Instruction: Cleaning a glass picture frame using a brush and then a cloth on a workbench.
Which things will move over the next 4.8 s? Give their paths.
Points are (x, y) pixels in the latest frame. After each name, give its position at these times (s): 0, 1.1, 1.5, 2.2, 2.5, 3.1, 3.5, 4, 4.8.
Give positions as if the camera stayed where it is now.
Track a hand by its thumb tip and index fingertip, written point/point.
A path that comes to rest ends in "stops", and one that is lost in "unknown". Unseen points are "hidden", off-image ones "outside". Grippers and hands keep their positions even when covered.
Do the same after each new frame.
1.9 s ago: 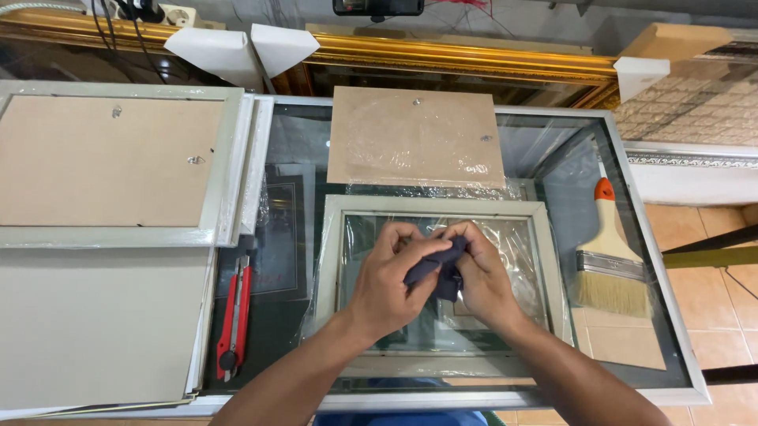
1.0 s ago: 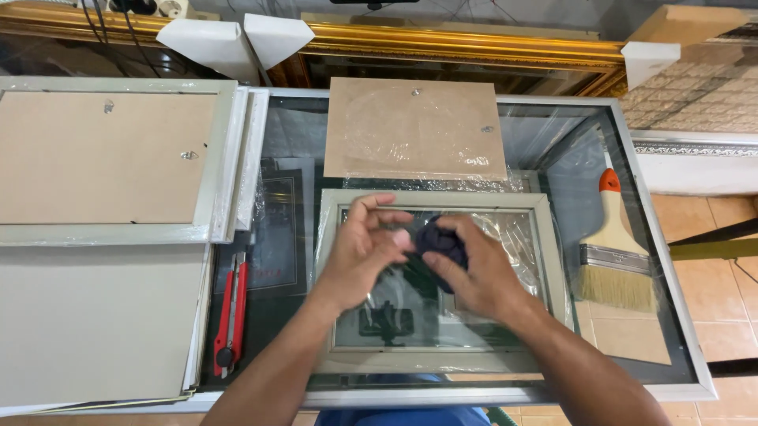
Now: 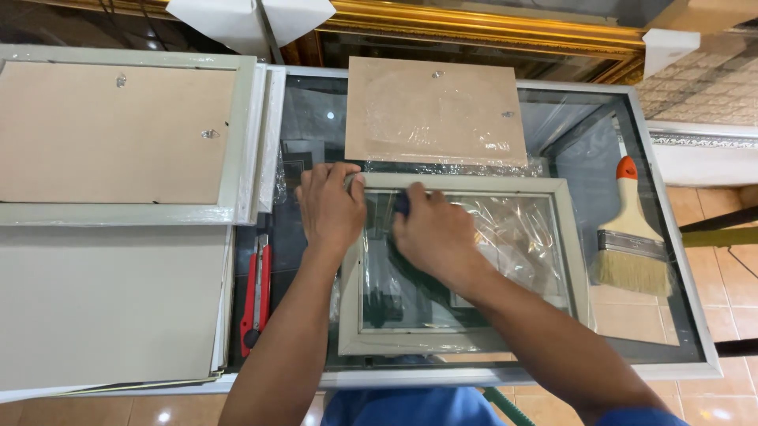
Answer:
dark navy cloth: (403, 205) (467, 219) (429, 222) (496, 220) (386, 225) (398, 219) (414, 288) (447, 284) (439, 232)
right hand: (401, 219)/(417, 202) (469, 229)/(472, 213) (434, 235)/(435, 214) (488, 232)/(502, 215) (384, 242)/(387, 219) (395, 236)/(395, 219) (433, 309)/(413, 301) (462, 308)/(450, 301) (437, 247)/(441, 224)

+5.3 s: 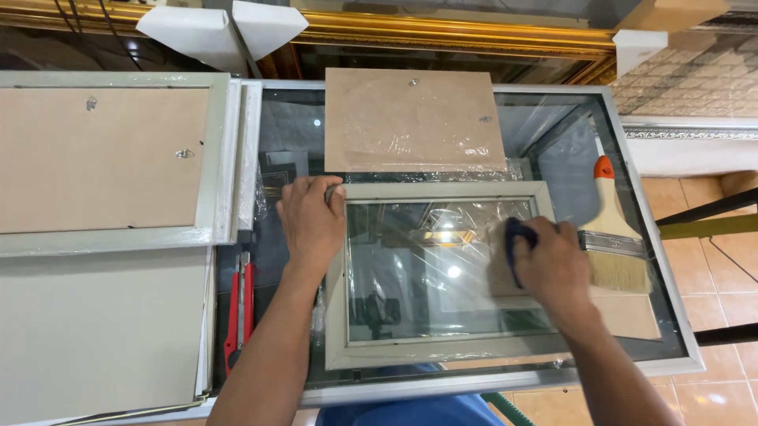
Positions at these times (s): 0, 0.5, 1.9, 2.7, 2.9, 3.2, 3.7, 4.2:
dark navy cloth: (518, 243) (356, 218) (354, 220) (522, 233) (535, 309) (471, 301) (427, 299) (403, 258)
right hand: (517, 244)/(527, 232) (359, 234)/(360, 219) (362, 230)/(361, 215) (528, 227)/(521, 213) (544, 316)/(534, 308) (485, 313)/(469, 304) (440, 314)/(431, 306) (402, 267)/(403, 255)

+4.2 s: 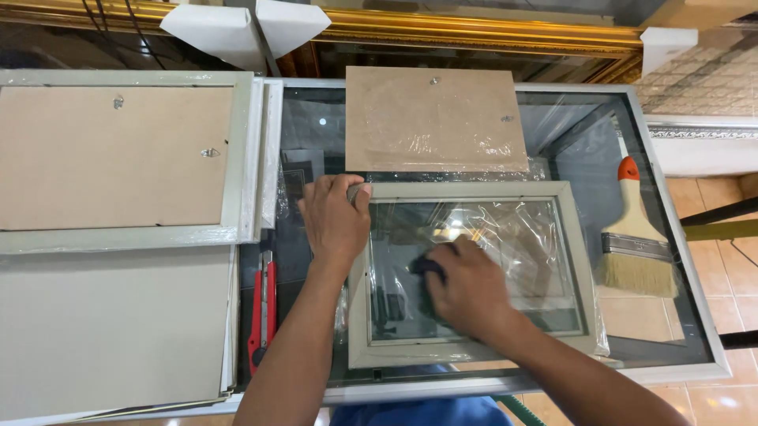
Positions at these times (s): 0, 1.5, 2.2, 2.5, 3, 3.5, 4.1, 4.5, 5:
dark navy cloth: (429, 264) (501, 216) (535, 226) (380, 211) (409, 334) (471, 264) (436, 252) (454, 266) (454, 279)
left hand: (366, 188)/(361, 187) (365, 188)/(360, 186) (366, 189)/(361, 186) (355, 180)/(358, 187) (355, 189)/(355, 172) (483, 273)/(476, 223) (441, 241)/(439, 216) (442, 248)/(465, 221) (437, 269)/(471, 236)
right hand: (428, 273)/(429, 261) (495, 229)/(509, 215) (531, 228)/(552, 224) (387, 220)/(387, 207) (413, 343)/(394, 335) (468, 258)/(471, 243) (459, 267)/(455, 252) (458, 274)/(464, 245) (447, 280)/(445, 246)

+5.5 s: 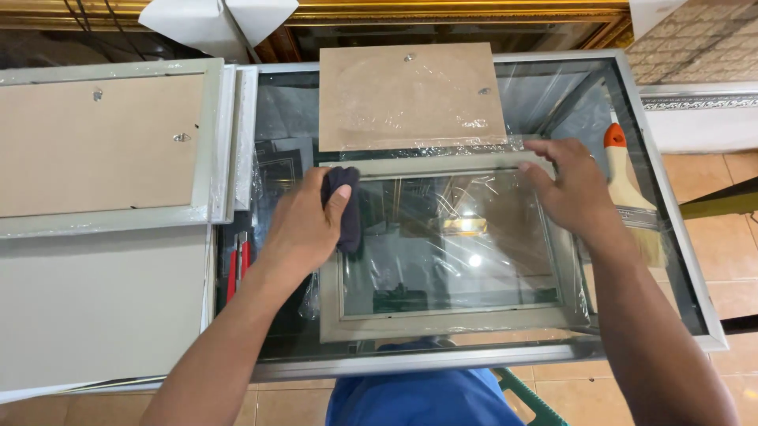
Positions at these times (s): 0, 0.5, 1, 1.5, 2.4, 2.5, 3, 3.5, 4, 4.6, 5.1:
dark navy cloth: (343, 206) (442, 200) (509, 210) (380, 229) (367, 231) (361, 242) (540, 243) (373, 258) (483, 246) (420, 263) (446, 262)
left hand: (344, 185)/(331, 178) (445, 186)/(424, 186) (519, 195)/(493, 193) (384, 202)/(359, 204) (367, 212)/(347, 216) (357, 212)/(340, 219) (546, 213)/(532, 215) (375, 237)/(353, 250) (485, 234)/(475, 233) (424, 243)/(404, 249) (447, 244)/(430, 249)
right hand: (526, 168)/(528, 146) (558, 157)/(542, 138) (533, 170)/(531, 151) (537, 168)/(531, 155) (532, 165)/(526, 156) (538, 161)/(526, 155) (539, 165)/(524, 153) (530, 167)/(525, 159) stops

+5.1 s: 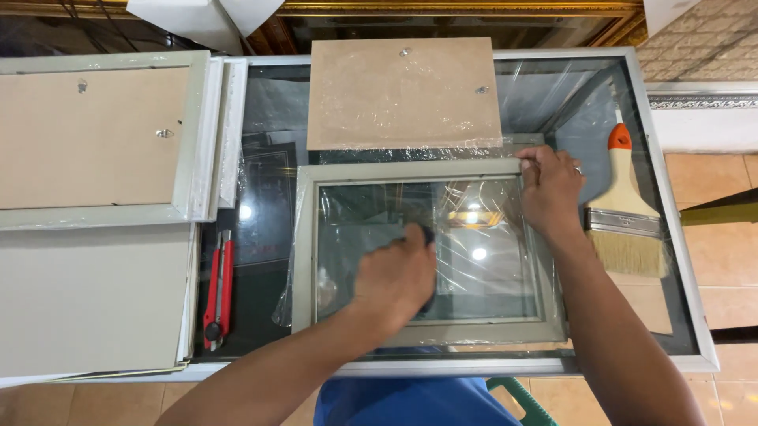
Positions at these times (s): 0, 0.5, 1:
dark navy cloth: (426, 266) (477, 272) (360, 275)
left hand: (428, 248)/(412, 252) (485, 257)/(463, 256) (362, 260)/(342, 263)

